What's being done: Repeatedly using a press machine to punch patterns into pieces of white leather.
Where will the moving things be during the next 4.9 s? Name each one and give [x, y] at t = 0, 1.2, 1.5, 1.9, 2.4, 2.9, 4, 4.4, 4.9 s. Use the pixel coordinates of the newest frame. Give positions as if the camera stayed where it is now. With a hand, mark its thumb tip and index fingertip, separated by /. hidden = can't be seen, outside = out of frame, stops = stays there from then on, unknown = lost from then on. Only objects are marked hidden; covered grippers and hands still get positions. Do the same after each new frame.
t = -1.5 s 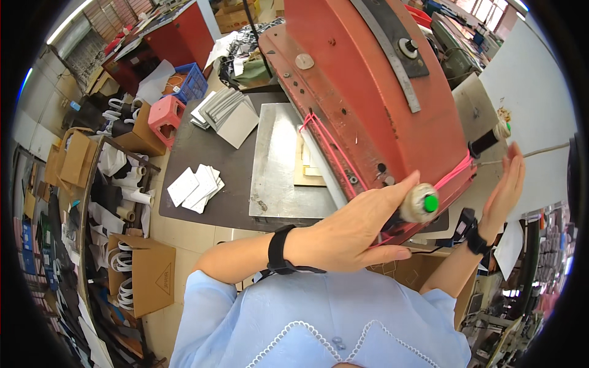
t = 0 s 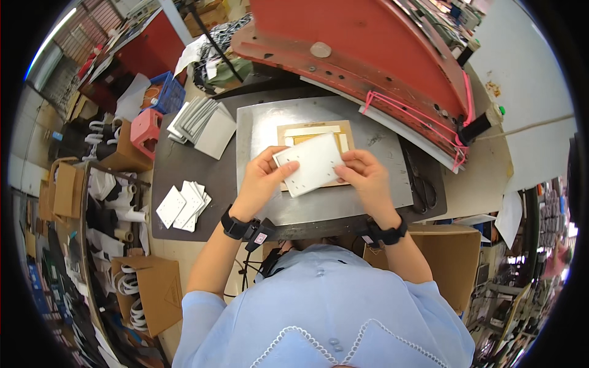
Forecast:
white leather piece: [311, 165] [192, 209] stops
white leather piece: [215, 135] [215, 135] [217, 133] [207, 144] [212, 138] [338, 166] [319, 150] stops
left hand: [297, 166]/[294, 150] [178, 191]/[171, 187] [209, 143]/[197, 152] [193, 144]/[189, 145] [191, 143]/[194, 141] [290, 175]/[287, 159] [301, 169]/[300, 150] stops
right hand: [339, 166]/[339, 157] [431, 242]/[432, 239] [391, 232]/[389, 222] [370, 223]/[368, 214] [370, 213]/[366, 206] [358, 170]/[358, 173] [339, 147]/[342, 151] [342, 153]/[343, 145] [341, 160]/[340, 151]

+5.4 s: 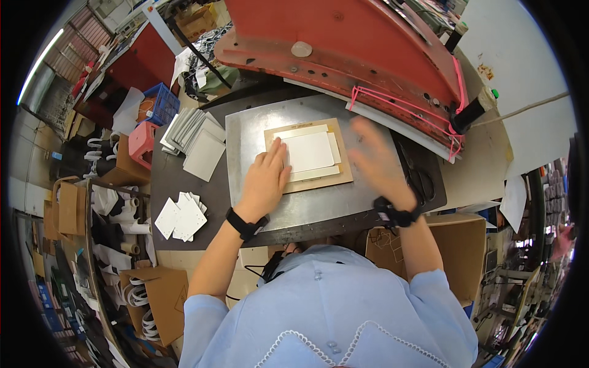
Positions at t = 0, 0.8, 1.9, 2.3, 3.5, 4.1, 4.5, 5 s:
red press swing head: [359, 53] [358, 60] [311, 110] [298, 118] [366, 74] [357, 54] stops
left hand: [285, 167]/[281, 144] [324, 233]/[333, 225] [217, 246]/[234, 211] [234, 243]/[251, 226] [292, 177]/[290, 168] [285, 183]/[288, 171] stops
right hand: [362, 151]/[366, 132] [458, 134]/[472, 115] [489, 135]/[471, 125] [481, 141]/[464, 133] [477, 148]/[482, 123] [336, 149]/[335, 139] [334, 143]/[335, 134] [338, 147]/[338, 141]

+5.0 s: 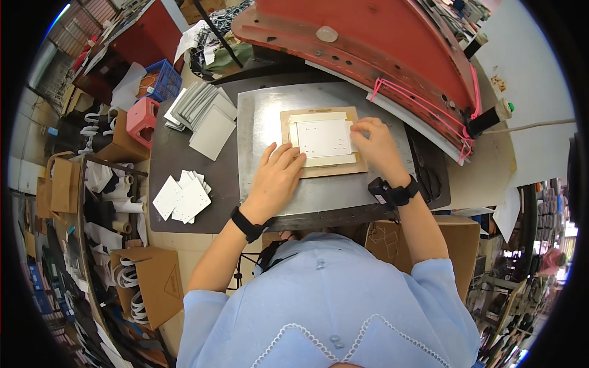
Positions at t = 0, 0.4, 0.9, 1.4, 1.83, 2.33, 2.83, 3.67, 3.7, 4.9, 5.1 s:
white leather piece: [325, 138] [323, 135] [322, 159] [323, 210] [207, 191] [192, 200] stops
white leather piece: [213, 133] [213, 133] [213, 133] [213, 133] [213, 133] [213, 133] [244, 152] [326, 137] stops
thin leather offcut frame: hidden hidden [305, 190] [334, 174] [366, 222] hidden hidden hidden hidden hidden hidden
left hand: [300, 171]/[304, 156] [301, 170]/[304, 156] [303, 165]/[300, 150] [300, 203]/[304, 191] [190, 197]/[191, 186] [202, 146]/[188, 150] [222, 163]/[223, 160] [297, 153]/[296, 136] [298, 153]/[296, 136] [303, 154]/[302, 130] [303, 154]/[302, 130]
right hand: [353, 135]/[353, 130] [347, 130]/[345, 124] [359, 153]/[353, 140] [339, 170]/[326, 175] [395, 200]/[385, 203] [414, 236]/[416, 224] [378, 201]/[372, 193] [344, 131]/[347, 132] [344, 131]/[347, 132] [345, 140]/[344, 134] [345, 140]/[342, 134]

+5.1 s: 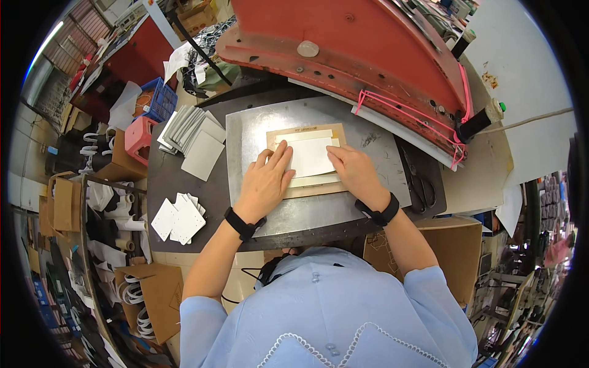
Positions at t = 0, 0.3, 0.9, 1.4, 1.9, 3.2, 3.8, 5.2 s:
red press swing head: [364, 57] [364, 57] [364, 57] [369, 58] [359, 98] [314, 132] [361, 93] [364, 57]
white leather piece: [309, 156] [309, 156] [304, 160] [304, 160] [304, 160] [304, 160] [304, 160] [303, 188]
left hand: [291, 173]/[289, 149] [290, 173]/[288, 149] [275, 164]/[269, 140] [322, 231]/[328, 221] [395, 267]/[411, 207] [257, 268]/[278, 233] [351, 236]/[360, 209] [287, 197]/[285, 190]
right hand: [331, 156]/[328, 150] [334, 163]/[332, 152] [471, 126]/[491, 119] [467, 123]/[480, 111] [499, 167]/[498, 143] [491, 137]/[476, 129] [501, 171]/[476, 143] [344, 170]/[330, 164]

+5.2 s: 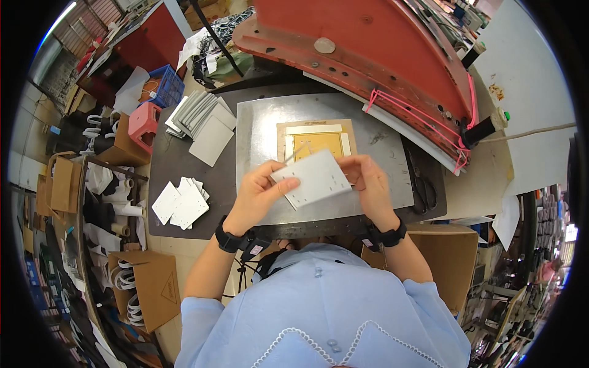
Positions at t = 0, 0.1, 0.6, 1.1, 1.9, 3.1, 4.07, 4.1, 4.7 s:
white leather piece: [312, 178] [322, 207] [256, 198] [259, 142] [283, 147] [341, 169] [199, 180] [193, 188] [189, 207]
thin leather offcut frame: [296, 154] [313, 170] [315, 200] [299, 207] [299, 217] hidden hidden hidden hidden
left hand: [296, 186]/[295, 179] [303, 206]/[304, 198] [257, 210]/[259, 198] [256, 164]/[259, 159] [274, 169]/[281, 163] [351, 191]/[347, 169] [201, 194]/[203, 177] [192, 199]/[194, 183] [283, 173]/[275, 160]
right hand: [354, 164]/[339, 158] [350, 163]/[336, 151] [335, 182]/[331, 178] [325, 199]/[319, 190] [307, 216]/[308, 214] [377, 207]/[375, 197] [379, 222]/[382, 223] [386, 227]/[389, 228] [353, 174]/[362, 162]

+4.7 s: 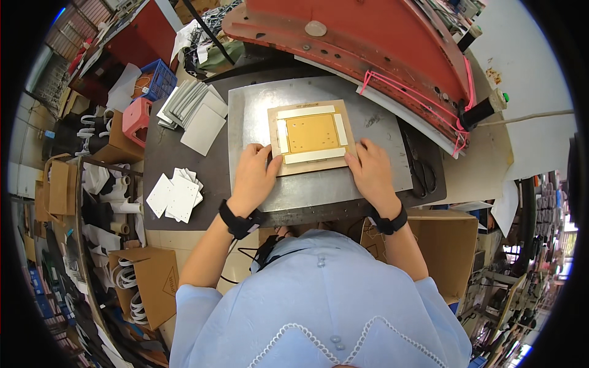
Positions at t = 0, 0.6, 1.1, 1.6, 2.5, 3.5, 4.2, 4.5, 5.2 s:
wooden cutting die with yellow centre: [311, 135] [373, 168] [350, 200] [396, 171] [448, 172] [362, 183] [319, 203] [316, 205] [284, 135]
left hand: [277, 158]/[269, 145] [340, 204]/[330, 168] [312, 226]/[308, 201] [303, 183]/[297, 152] [368, 209]/[372, 198] [308, 205]/[321, 203] [281, 231]/[291, 225] [281, 234]/[290, 230] [211, 170]/[235, 163]
right hand: [349, 157]/[358, 145] [418, 194]/[411, 188] [393, 222]/[390, 212] [413, 212]/[398, 202] [419, 210]/[395, 195] [396, 207]/[388, 193] [365, 226]/[355, 224] [362, 223]/[353, 223] [358, 180]/[361, 158]

